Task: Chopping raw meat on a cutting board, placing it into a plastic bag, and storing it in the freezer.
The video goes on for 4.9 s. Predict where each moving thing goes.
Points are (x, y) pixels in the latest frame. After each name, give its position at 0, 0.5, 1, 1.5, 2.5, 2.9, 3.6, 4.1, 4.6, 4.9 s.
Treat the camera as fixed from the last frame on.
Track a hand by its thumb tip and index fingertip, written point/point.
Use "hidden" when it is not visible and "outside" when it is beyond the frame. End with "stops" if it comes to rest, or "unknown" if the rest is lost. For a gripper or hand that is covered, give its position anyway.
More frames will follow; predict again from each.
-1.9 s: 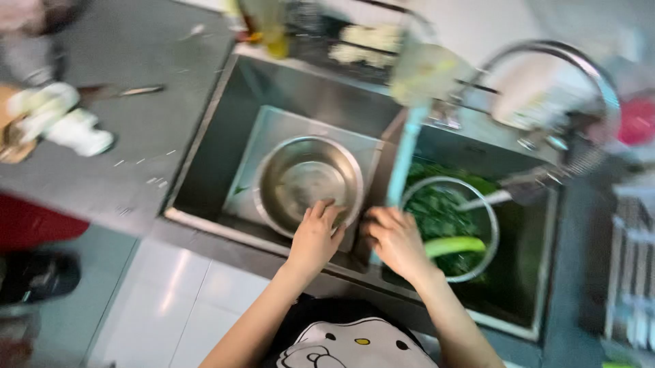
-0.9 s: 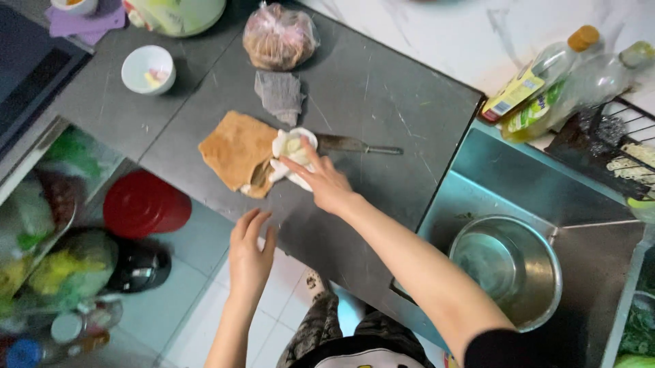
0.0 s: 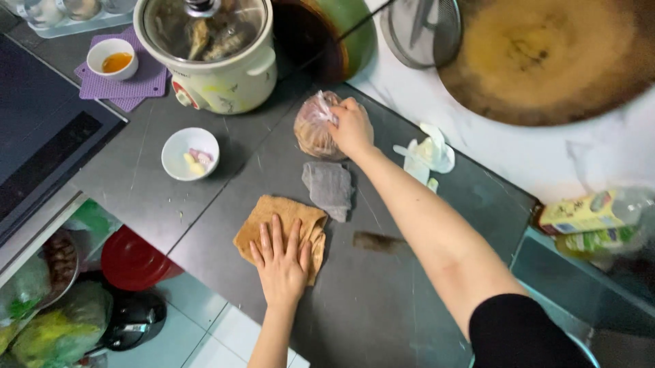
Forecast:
clear plastic bag: (322, 126) (327, 127) (361, 281) (377, 287) (369, 298) (375, 303) (384, 311) (393, 322) (392, 327) (393, 313)
large piece of raw meat: (320, 131) (324, 133) (361, 290) (388, 301) (393, 316) (398, 324) (389, 330) (402, 348) (406, 354) (408, 349)
left hand: (310, 243)/(294, 219) (309, 240)/(299, 217) (310, 246)/(302, 232) (379, 327)/(376, 307) (387, 325)/(381, 325) (388, 326)/(384, 316) (373, 326)/(381, 321) (380, 324)/(375, 320) (348, 331)/(357, 322) (375, 341)/(386, 321)
right hand: (329, 124)/(331, 111) (342, 119)/(343, 117) (373, 296)/(375, 293) (408, 334)/(415, 332) outside outside (394, 325)/(400, 316) (426, 336)/(435, 324) outside outside/(419, 358)

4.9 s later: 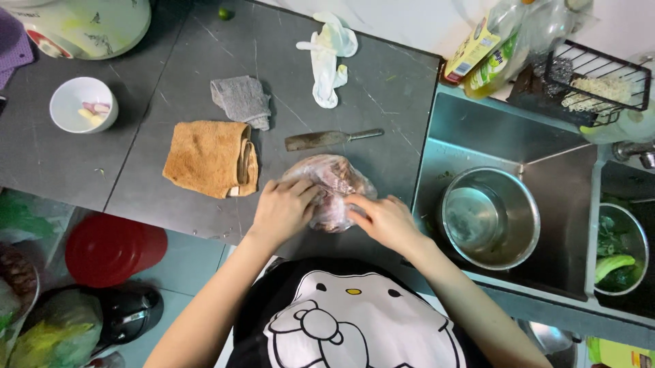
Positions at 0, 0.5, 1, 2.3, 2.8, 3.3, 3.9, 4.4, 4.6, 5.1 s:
clear plastic bag: (330, 190) (325, 186) (333, 189) (310, 182) (310, 182) (309, 183) (310, 187) (288, 158) (284, 153) (274, 152)
large piece of raw meat: (331, 193) (328, 187) (328, 182) (328, 182) (328, 182) (328, 182) (311, 180) (295, 159) (283, 156) (265, 157)
round wooden cutting board: outside outside outside outside outside outside (449, 180) (383, 177) (375, 177) (378, 178)
left hand: (312, 208)/(316, 189) (306, 232)/(306, 173) (317, 218)/(321, 161) (278, 196)/(266, 186) unknown
right hand: (352, 214)/(349, 205) (326, 219)/(317, 211) (367, 185)/(365, 179) outside outside outside (520, 197)/(506, 197) (418, 210)/(412, 236) (388, 216)/(406, 243) (266, 144)/(283, 126)

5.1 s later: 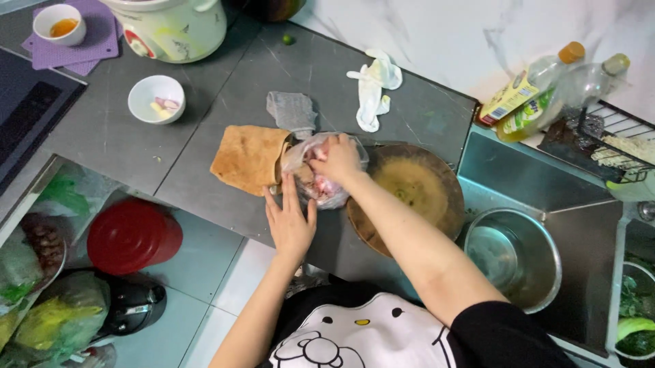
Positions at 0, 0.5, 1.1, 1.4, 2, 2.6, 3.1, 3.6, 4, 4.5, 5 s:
clear plastic bag: (319, 171) (323, 183) (301, 199) (322, 205) (297, 186) (293, 165) stops
large piece of raw meat: (322, 172) (326, 187) (332, 191) (390, 173) (502, 150) (422, 197) (429, 202) (541, 173) stops
left hand: (314, 204)/(291, 175) (298, 170)/(290, 147) (295, 180)/(301, 173) (303, 188)/(308, 182) (261, 171)/(257, 152) (380, 195)/(366, 177) (381, 200)/(371, 179) (481, 162)/(473, 158) outside (549, 121)/(557, 98) (407, 147)/(403, 138)
right hand: (313, 163)/(330, 150) (325, 180)/(318, 164) (344, 193)/(367, 176) (434, 162)/(430, 167) (552, 135)/(541, 108) (437, 213)/(470, 199) (473, 230)/(486, 220) outside unknown

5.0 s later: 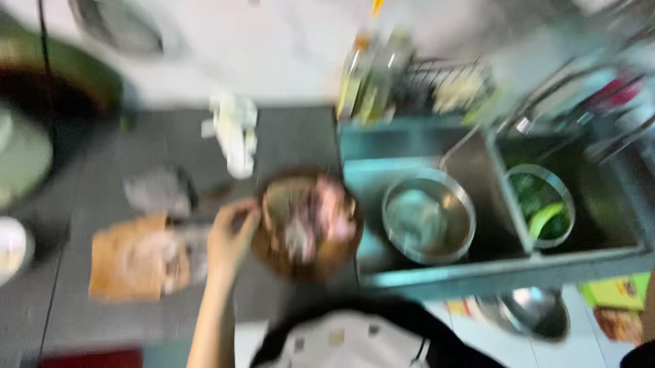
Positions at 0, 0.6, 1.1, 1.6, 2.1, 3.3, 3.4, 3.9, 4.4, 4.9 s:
large piece of raw meat: (307, 217) (307, 238) (314, 242) (298, 242) (273, 245) (295, 236) (293, 236) (290, 225) stops
cleaver with wooden handle: hidden (346, 258) (393, 241) (399, 241) (382, 237) (322, 253) (300, 230) (297, 223) (293, 219) (296, 226)
left hand: (255, 216)/(252, 208) (303, 241)/(254, 216) (288, 245)/(283, 211) (296, 234)/(289, 222) (236, 243)/(251, 242) (284, 230)/(279, 214) (284, 229)/(280, 217) (283, 235)/(278, 212) (279, 231)/(277, 216) (277, 228)/(275, 217)
right hand: (572, 40)/(600, 20) (393, 336)/(395, 313) (395, 296)/(396, 291) (398, 295)/(400, 295) (390, 291)/(387, 288) (324, 282)/(332, 273) (313, 266)/(317, 273) (307, 256)/(320, 261) (303, 251)/(319, 263) (308, 257)/(324, 269)

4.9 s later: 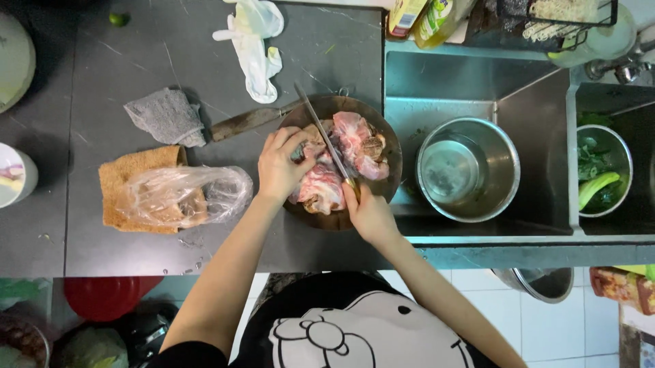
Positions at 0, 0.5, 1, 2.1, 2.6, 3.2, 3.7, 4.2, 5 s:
large piece of raw meat: (338, 160) (336, 174) (341, 174) (339, 173) (337, 171) (335, 169) (340, 165) (343, 172) (343, 178)
cleaver with wooden handle: (331, 148) (387, 239) (350, 172) (343, 169) (333, 157) (337, 158) (332, 142) (377, 226) (359, 177)
left hand: (310, 152)/(309, 138) (308, 162)/(308, 140) (326, 156)/(317, 137) (316, 155)/(310, 147) (316, 153)/(310, 145) (319, 156)/(313, 150) (318, 161)/(316, 155) (317, 158)/(315, 147) (320, 166)/(311, 172)
right hand: (343, 188)/(357, 199) (420, 292)/(427, 307) (360, 224)/(366, 219) (369, 216)/(359, 184) (350, 210)/(340, 176) (356, 211)/(348, 189) (352, 182)/(339, 150) (413, 278)/(400, 249) (371, 222)/(365, 192)

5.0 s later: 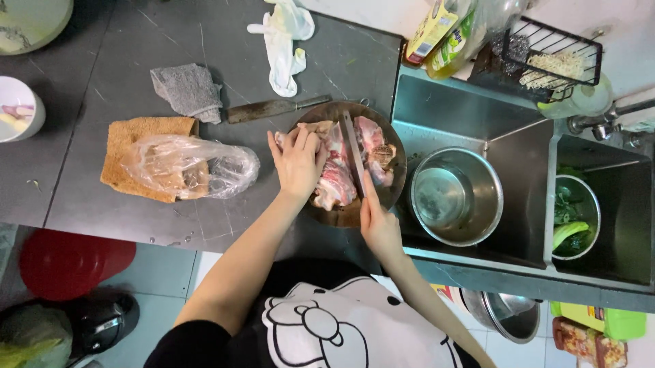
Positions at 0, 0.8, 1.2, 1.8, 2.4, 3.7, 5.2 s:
cleaver with wooden handle: (357, 162) (352, 177) (378, 226) (371, 153) (332, 125) (371, 154) (336, 126)
left hand: (323, 148)/(314, 151) (324, 147)/(315, 150) (319, 154)/(331, 140) (330, 168)/(318, 163) (329, 162)/(319, 160) (324, 167)/(326, 164) (325, 160)/(324, 158)
right hand: (362, 205)/(361, 176) (369, 231)/(362, 197) (406, 280)/(398, 239) (378, 201)/(378, 171) (348, 171)/(340, 139) (378, 199)/(379, 168) (349, 179)/(341, 144)

